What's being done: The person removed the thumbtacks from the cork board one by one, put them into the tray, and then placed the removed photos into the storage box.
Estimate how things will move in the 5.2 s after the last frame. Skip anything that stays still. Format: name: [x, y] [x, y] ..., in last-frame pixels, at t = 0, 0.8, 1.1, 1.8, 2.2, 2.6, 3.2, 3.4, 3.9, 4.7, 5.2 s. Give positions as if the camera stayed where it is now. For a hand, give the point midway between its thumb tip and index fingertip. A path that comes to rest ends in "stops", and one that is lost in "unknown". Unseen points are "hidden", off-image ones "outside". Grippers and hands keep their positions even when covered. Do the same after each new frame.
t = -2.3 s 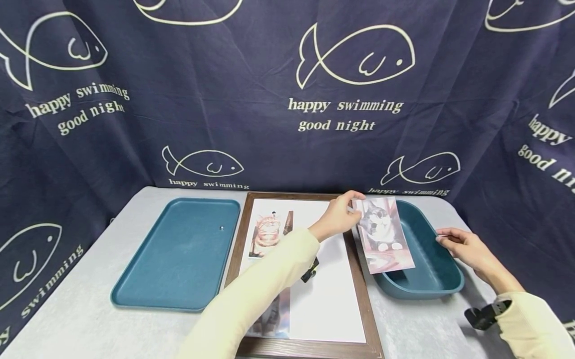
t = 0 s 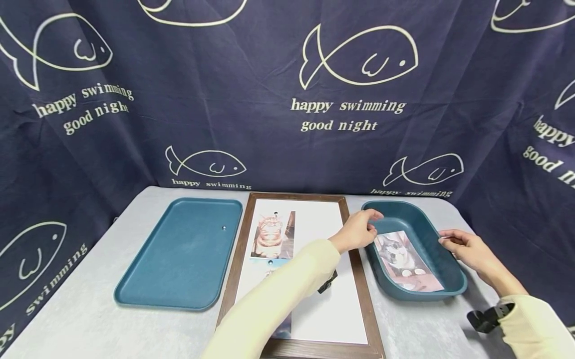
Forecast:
left hand: [384, 224] [374, 225] [359, 225] [325, 224] [310, 222] [297, 220] [283, 216] stops
right hand: [447, 238] [448, 238] [448, 234] [438, 224] [419, 223] [397, 227] [368, 229] [357, 230] [331, 233] [302, 239] [290, 243]

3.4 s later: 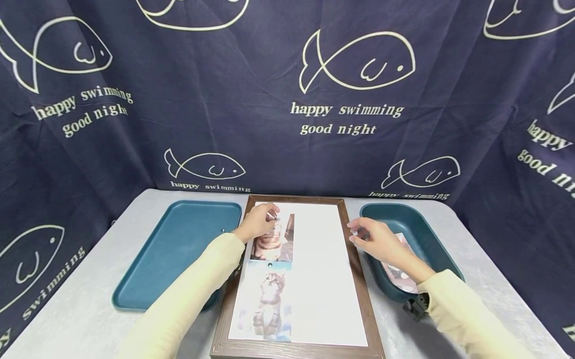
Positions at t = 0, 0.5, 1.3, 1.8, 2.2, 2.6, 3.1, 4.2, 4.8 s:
right hand: [356, 234] [331, 237] [302, 242] [290, 246] [289, 249] stops

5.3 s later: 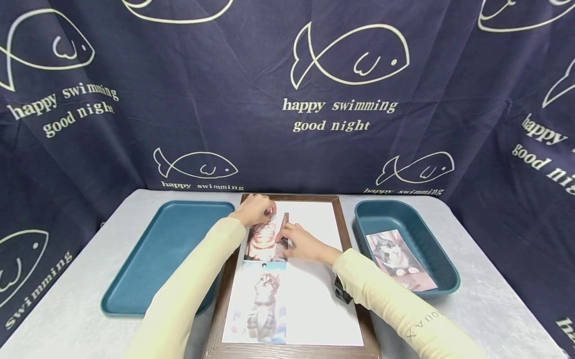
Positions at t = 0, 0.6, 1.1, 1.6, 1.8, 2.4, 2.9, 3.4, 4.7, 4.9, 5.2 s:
small dark thumbtack: [270, 214] [269, 215] [269, 214] [269, 215] [270, 214] [269, 214] [268, 213] [269, 213] [252, 215] [247, 216] [238, 217]
left hand: [275, 217] [275, 217] [276, 218] [275, 218] [275, 218] [275, 218] [274, 218] [276, 214] [261, 218] [253, 218] [244, 219]

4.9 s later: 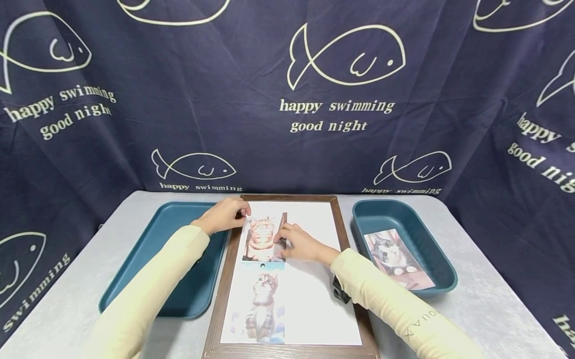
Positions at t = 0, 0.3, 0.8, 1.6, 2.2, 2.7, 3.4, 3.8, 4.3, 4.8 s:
small dark thumbtack: [245, 216] [236, 218] [221, 221] [218, 224] hidden hidden hidden hidden hidden hidden
left hand: [252, 219] [242, 220] [228, 222] [224, 225] [230, 220] [245, 215] [263, 215] stops

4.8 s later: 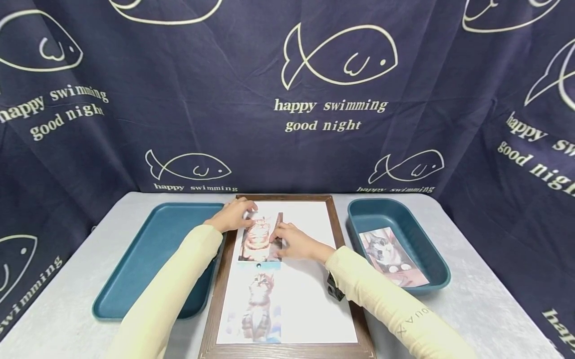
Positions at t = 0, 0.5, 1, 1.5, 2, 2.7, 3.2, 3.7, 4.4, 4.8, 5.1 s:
right hand: [278, 249] [277, 247] [281, 241] [294, 233] [313, 228] [341, 224] [364, 223] [388, 221] [421, 221] [424, 225] [424, 227]

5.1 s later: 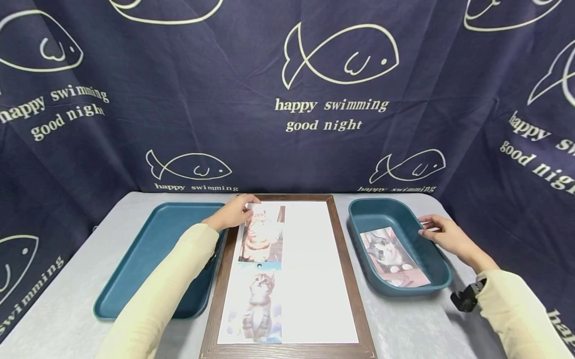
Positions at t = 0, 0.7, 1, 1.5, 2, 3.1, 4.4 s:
orange tabby cat photo: [262, 232] [262, 232] [262, 228] [264, 224] [271, 222] [311, 225] [364, 225]
left hand: [261, 207] [260, 205] [261, 201] [262, 196] [268, 194] [304, 194] [353, 192]

